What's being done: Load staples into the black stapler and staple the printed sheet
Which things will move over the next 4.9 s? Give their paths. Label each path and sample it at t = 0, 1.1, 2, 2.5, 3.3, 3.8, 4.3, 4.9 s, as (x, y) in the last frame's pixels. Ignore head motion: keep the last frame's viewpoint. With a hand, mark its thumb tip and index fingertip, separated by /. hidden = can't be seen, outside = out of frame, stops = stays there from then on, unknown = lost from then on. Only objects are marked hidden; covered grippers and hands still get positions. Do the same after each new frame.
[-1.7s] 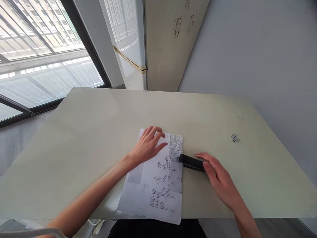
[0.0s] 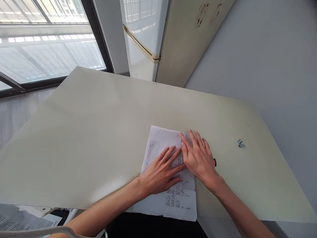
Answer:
black stapler with orange button: (214, 162) (196, 157) (197, 156) (196, 156) (200, 157) (215, 152) (218, 152) (184, 135)
printed paper sheet: (167, 172) (152, 164) (151, 150) (151, 150) (152, 149) (190, 140) (228, 142) (223, 145)
left hand: (182, 180)/(189, 163) (160, 163)/(168, 146) (157, 147)/(166, 133) (148, 147)/(155, 131) (134, 154)/(139, 135) (179, 145)/(179, 129) (209, 142)/(211, 132) (156, 118)/(157, 120)
right hand: (184, 145)/(181, 134) (206, 164)/(205, 154) (208, 162)/(205, 153) (208, 162)/(204, 153) (208, 162)/(205, 156) (225, 160)/(219, 151) (227, 161)/(224, 154) (190, 140)/(188, 135)

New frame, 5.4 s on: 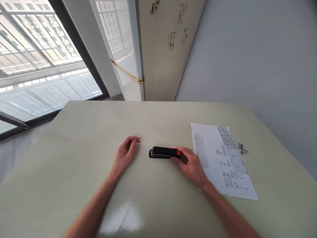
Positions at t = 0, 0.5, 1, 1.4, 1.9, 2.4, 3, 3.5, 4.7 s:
black stapler with orange button: (165, 153) (165, 153) (165, 153) (165, 153) (165, 154) (161, 161) (163, 157) (164, 156) (169, 150)
left hand: (137, 140)/(139, 141) (130, 137)/(132, 138) (119, 134)/(123, 134) (120, 134)/(124, 134) (130, 136)/(135, 138) (131, 140)/(140, 138) (130, 139)/(137, 137) (142, 148)/(144, 138) (148, 129)/(149, 121)
right hand: (172, 157)/(171, 150) (180, 151)/(172, 150) (180, 152)/(172, 150) (180, 152)/(173, 150) (170, 159)/(171, 153) (170, 160)/(164, 164) (170, 160)/(168, 157) (169, 162)/(170, 154) (174, 157)/(175, 148)

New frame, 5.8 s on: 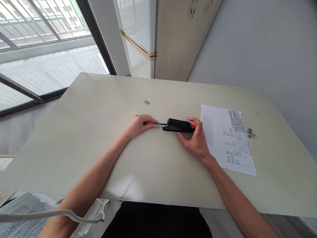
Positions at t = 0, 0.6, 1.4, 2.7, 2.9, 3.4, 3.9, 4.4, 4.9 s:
black stapler with orange button: (178, 126) (178, 126) (179, 127) (172, 127) (171, 127) (154, 115) (150, 108) (146, 102) (148, 96)
left hand: (159, 126)/(158, 125) (159, 130)/(158, 127) (161, 132)/(159, 128) (149, 122)/(148, 123) (154, 122)/(155, 120) (153, 120)/(145, 106) (147, 112)/(137, 100) (143, 106)/(133, 96) (141, 100)/(133, 94)
right hand: (179, 133)/(188, 119) (178, 139)/(173, 129) (176, 139)/(171, 130) (180, 137)/(180, 120) (182, 135)/(179, 123) (180, 137)/(178, 125) (176, 141)/(169, 133) (250, 136)/(247, 132) (245, 126)/(246, 126)

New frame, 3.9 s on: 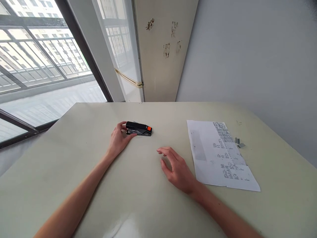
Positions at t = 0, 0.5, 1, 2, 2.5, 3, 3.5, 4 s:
black stapler with orange button: (139, 129) (136, 124) (137, 118) (134, 120) stops
silver staple strip: (237, 140) (237, 140) (237, 139) (236, 136) (234, 132) (237, 132) (225, 123) (152, 113)
silver staple strip: (241, 145) hidden hidden (240, 137) (237, 135) (241, 134) (228, 125) (153, 114)
left hand: (136, 133)/(127, 123) (133, 128)/(124, 120) (130, 122)/(124, 118) (126, 129)/(126, 129) (127, 129)/(127, 131) (127, 129)/(128, 131) stops
right hand: (164, 161)/(155, 153) (239, 148)/(237, 144) (235, 138)/(238, 137) (240, 141)/(241, 138) (241, 137)/(238, 133) (238, 137)/(236, 134) (225, 127)/(226, 122) (153, 116)/(151, 113)

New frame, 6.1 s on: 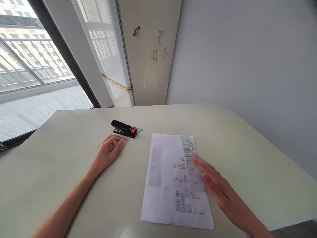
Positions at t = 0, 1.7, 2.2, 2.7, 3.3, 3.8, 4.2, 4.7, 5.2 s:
black stapler with orange button: (124, 129) (124, 129) (124, 129) (124, 129) (124, 129) (125, 128) (151, 133) (180, 149) (178, 149)
printed paper sheet: (174, 176) (122, 177) stops
left hand: (123, 141)/(123, 144) (106, 135)/(105, 137) (108, 137)/(105, 139) (108, 136)/(105, 141) (107, 132)/(105, 134) (126, 131)/(125, 127) (151, 138)/(148, 134) (181, 154)/(175, 148) (166, 156)/(162, 148)
right hand: (201, 180)/(191, 162) (171, 142)/(168, 146) (171, 143)/(168, 147) (171, 142)/(167, 146) (170, 141)/(166, 146) (170, 140)/(166, 146) (178, 132)/(173, 136) (186, 128)/(182, 131) (185, 129)/(179, 133)

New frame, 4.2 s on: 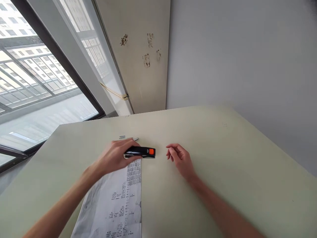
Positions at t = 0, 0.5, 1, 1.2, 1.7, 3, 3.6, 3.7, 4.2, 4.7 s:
black stapler with orange button: (140, 152) (174, 164) (172, 165) stops
silver staple strip: (136, 139) (136, 139) (136, 139) (136, 139) (136, 139) (139, 148) (140, 149) (139, 149) (144, 156) (149, 167)
left hand: (141, 157)/(139, 151) (175, 169)/(169, 163) (159, 173)/(156, 163) (162, 174)/(157, 165) (157, 172)/(154, 169) (137, 150)/(139, 146) (142, 149)/(138, 149) (141, 149)/(138, 149) (143, 155)/(146, 157) (149, 169)/(151, 166)
right hand: (170, 147)/(167, 150) (179, 142)/(177, 144) (178, 142)/(174, 145) (179, 142)/(175, 145) (168, 157)/(167, 160) stops

